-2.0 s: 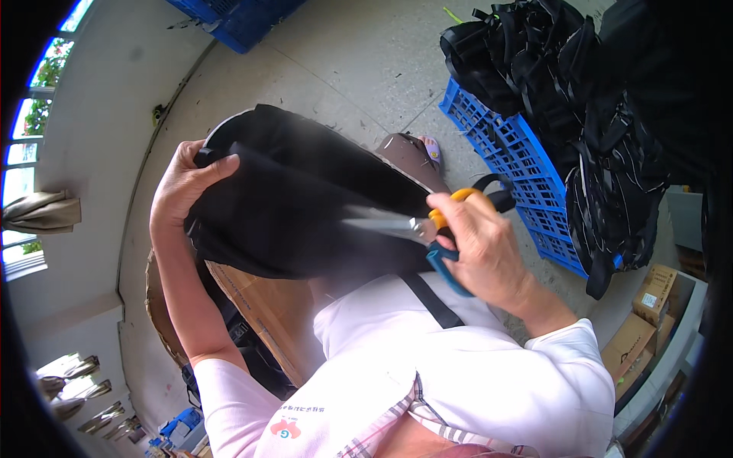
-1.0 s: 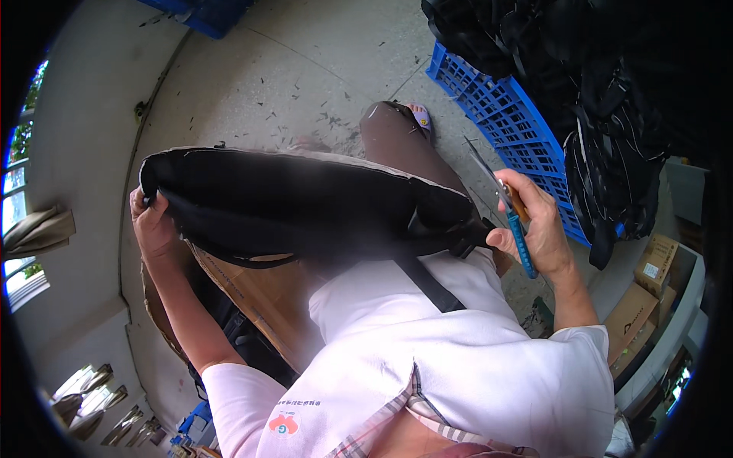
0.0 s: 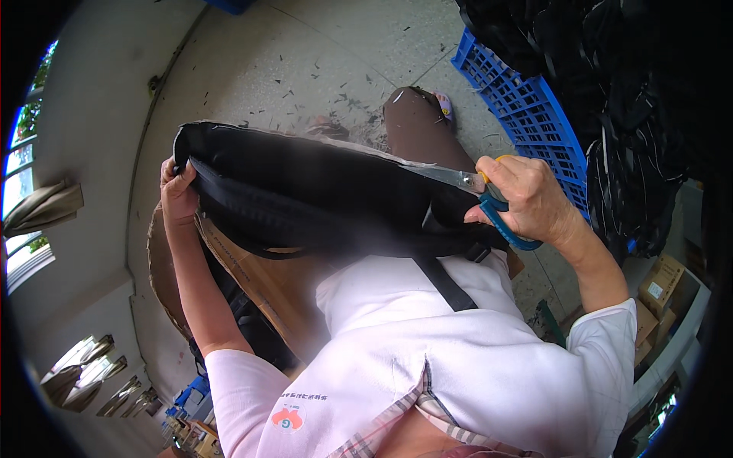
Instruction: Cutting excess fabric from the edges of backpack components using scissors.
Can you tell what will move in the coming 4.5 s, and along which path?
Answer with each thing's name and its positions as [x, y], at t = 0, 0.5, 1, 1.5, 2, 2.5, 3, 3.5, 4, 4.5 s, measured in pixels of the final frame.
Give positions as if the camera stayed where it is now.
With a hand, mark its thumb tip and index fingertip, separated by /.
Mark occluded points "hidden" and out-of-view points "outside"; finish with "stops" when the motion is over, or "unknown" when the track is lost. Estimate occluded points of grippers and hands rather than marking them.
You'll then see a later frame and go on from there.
black fabric backpack panel: [332, 197] [334, 203] [343, 204] [343, 205] [338, 208] [334, 211] [333, 211] [334, 216] [328, 212] [319, 209]
scissors with yellow and teal handles: [472, 182] [453, 174] [452, 177] [438, 172] [416, 167] [408, 172] [401, 173] [378, 166] [388, 162] [373, 155]
left hand: [189, 166]/[185, 156] [202, 169]/[201, 158] [213, 170]/[212, 159] [217, 173]/[216, 162] [218, 175]/[220, 166] [224, 174]/[228, 167] [231, 175]/[236, 167] [234, 176]/[236, 169] [243, 172]/[249, 167] [246, 170]/[250, 171]
right hand: [467, 222]/[488, 177] [450, 220]/[466, 164] [447, 218]/[466, 174] [435, 215]/[450, 162] [414, 214]/[423, 150] [406, 221]/[416, 157] [400, 214]/[418, 168] [383, 209]/[387, 144] [387, 204]/[401, 153] [371, 203]/[378, 139]

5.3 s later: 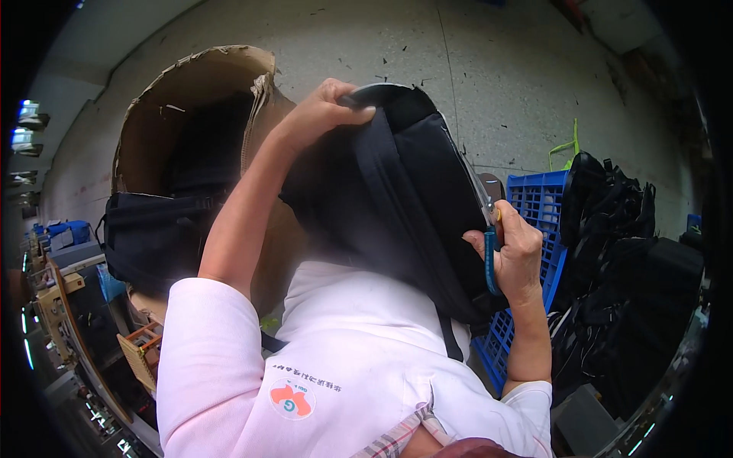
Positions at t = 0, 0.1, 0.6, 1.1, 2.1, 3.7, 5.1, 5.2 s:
black fabric backpack panel: [395, 204] [394, 203] [399, 194] [417, 198] [417, 205] [492, 180] [463, 163] [457, 160]
scissors with yellow and teal handles: [489, 213] [491, 214] [500, 207] [535, 180] [536, 174] [643, 164] [594, 254] [590, 252]
left hand: [372, 116]/[362, 120] [370, 116]/[360, 119] [380, 111]/[364, 105] [402, 135]/[389, 108] [419, 143]/[398, 125] [371, 124]/[391, 114] [368, 37]/[389, 17] [357, 35]/[377, 13]
right hand: [459, 242]/[494, 202] [460, 245]/[495, 203] [468, 242]/[504, 200] [491, 233]/[538, 167] [496, 224]/[545, 169] [600, 196]/[601, 125] [557, 292]/[595, 238] [552, 286]/[591, 235]

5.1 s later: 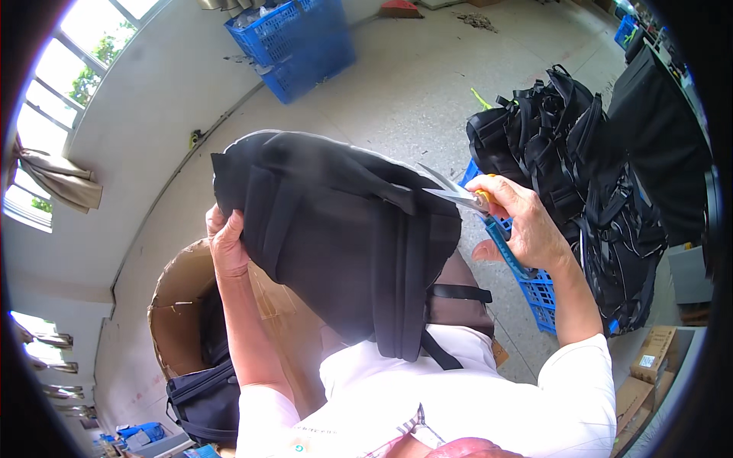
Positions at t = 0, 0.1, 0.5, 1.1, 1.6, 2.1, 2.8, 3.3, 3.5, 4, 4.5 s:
black fabric backpack panel: [344, 235] [341, 235] [332, 237] [332, 241] [327, 242] [317, 244] [302, 246] [300, 255] [300, 258] [298, 262] [295, 265]
scissors with yellow and teal handles: [479, 202] [477, 203] [458, 207] [466, 197] [455, 191] [429, 176] [403, 171] [382, 170] [380, 174] [374, 149] [350, 175]
left hand: [236, 215]/[238, 194] [232, 217]/[232, 197] [225, 221]/[224, 198] [220, 230]/[218, 211] [219, 240]/[219, 218] unknown
right hand: [467, 259]/[474, 188] [461, 258]/[471, 190] [444, 254]/[456, 194] [453, 244]/[468, 193] [448, 241]/[457, 188] [425, 219]/[430, 169] [402, 222]/[409, 163] [383, 226]/[385, 159] [378, 227]/[383, 166] [389, 219]/[371, 142] [366, 240]/[346, 164]

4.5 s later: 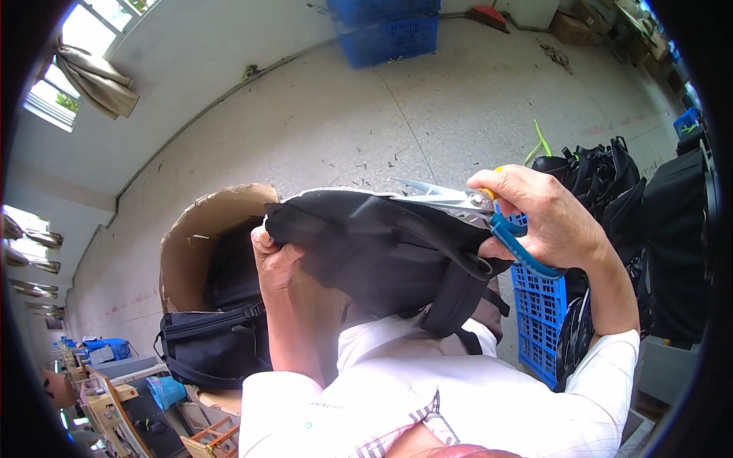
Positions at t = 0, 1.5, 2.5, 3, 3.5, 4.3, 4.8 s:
scissors with yellow and teal handles: [481, 203] [466, 204] [464, 203] [463, 204] [467, 211] [470, 202] [474, 188]
left hand: [301, 256]/[286, 244] [309, 249]/[297, 235] [311, 252]/[295, 242] [314, 267]/[288, 243] [319, 254]/[309, 240] [327, 253]/[321, 233] [338, 255]/[334, 229]
right hand: [479, 262]/[477, 190] [464, 250]/[466, 184] [461, 244]/[464, 187] [458, 244]/[469, 191] [461, 266]/[462, 196] [466, 259]/[470, 190] [470, 252]/[474, 180]

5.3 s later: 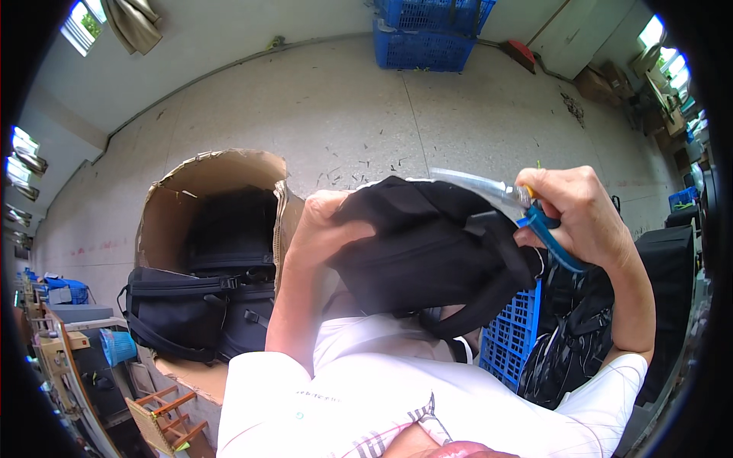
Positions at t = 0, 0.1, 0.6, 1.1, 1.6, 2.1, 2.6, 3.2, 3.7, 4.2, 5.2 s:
black fabric backpack panel: [424, 247] [429, 244] [445, 237] [416, 272] [411, 274] stops
scissors with yellow and teal handles: [517, 198] [524, 174] [542, 159] [518, 242] [519, 268] [516, 264] [509, 261] [505, 264] [512, 261] [508, 256] [494, 246]
left hand: [372, 233]/[376, 211] [384, 231]/[387, 206] [368, 204]/[369, 188] [379, 211]/[376, 203] [365, 214]/[364, 208] [365, 216]/[364, 211] [366, 225]/[365, 216] [369, 231]/[365, 219] [369, 234]/[365, 221] [379, 237]/[374, 221] [344, 239]/[339, 199]
right hand: [510, 245]/[523, 193] [504, 230]/[510, 173] [514, 202]/[513, 159] [499, 289]/[514, 232] [499, 313]/[521, 254] [499, 300]/[521, 251] [497, 294]/[516, 251] [494, 297]/[511, 255] [504, 288]/[517, 250] [500, 296]/[512, 246] [483, 277]/[482, 247]

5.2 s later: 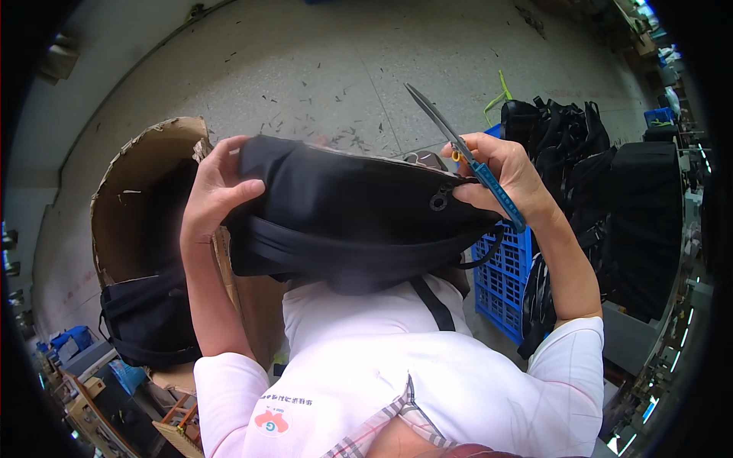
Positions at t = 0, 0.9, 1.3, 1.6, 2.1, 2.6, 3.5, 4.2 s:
black fabric backpack panel: [355, 215] [356, 206] [354, 204] [353, 206] [353, 210] [350, 211] [326, 226] [326, 227]
scissors with yellow and teal handles: [464, 153] [498, 166] [495, 169] [490, 162] [477, 165] [463, 160] [434, 168] [395, 156]
left hand: [262, 184]/[253, 139] [248, 168]/[239, 139] [247, 166]/[241, 139] [248, 166]/[236, 144] [243, 175]/[232, 153] [243, 182]/[229, 155] [233, 186]/[225, 170] [241, 197]/[226, 186]
right hand: [456, 196]/[448, 157] [493, 212]/[502, 155] [487, 204]/[499, 164] [484, 214]/[494, 153] [471, 208]/[483, 160] [457, 203]/[468, 151] [434, 230]/[448, 165] [403, 228]/[409, 148]

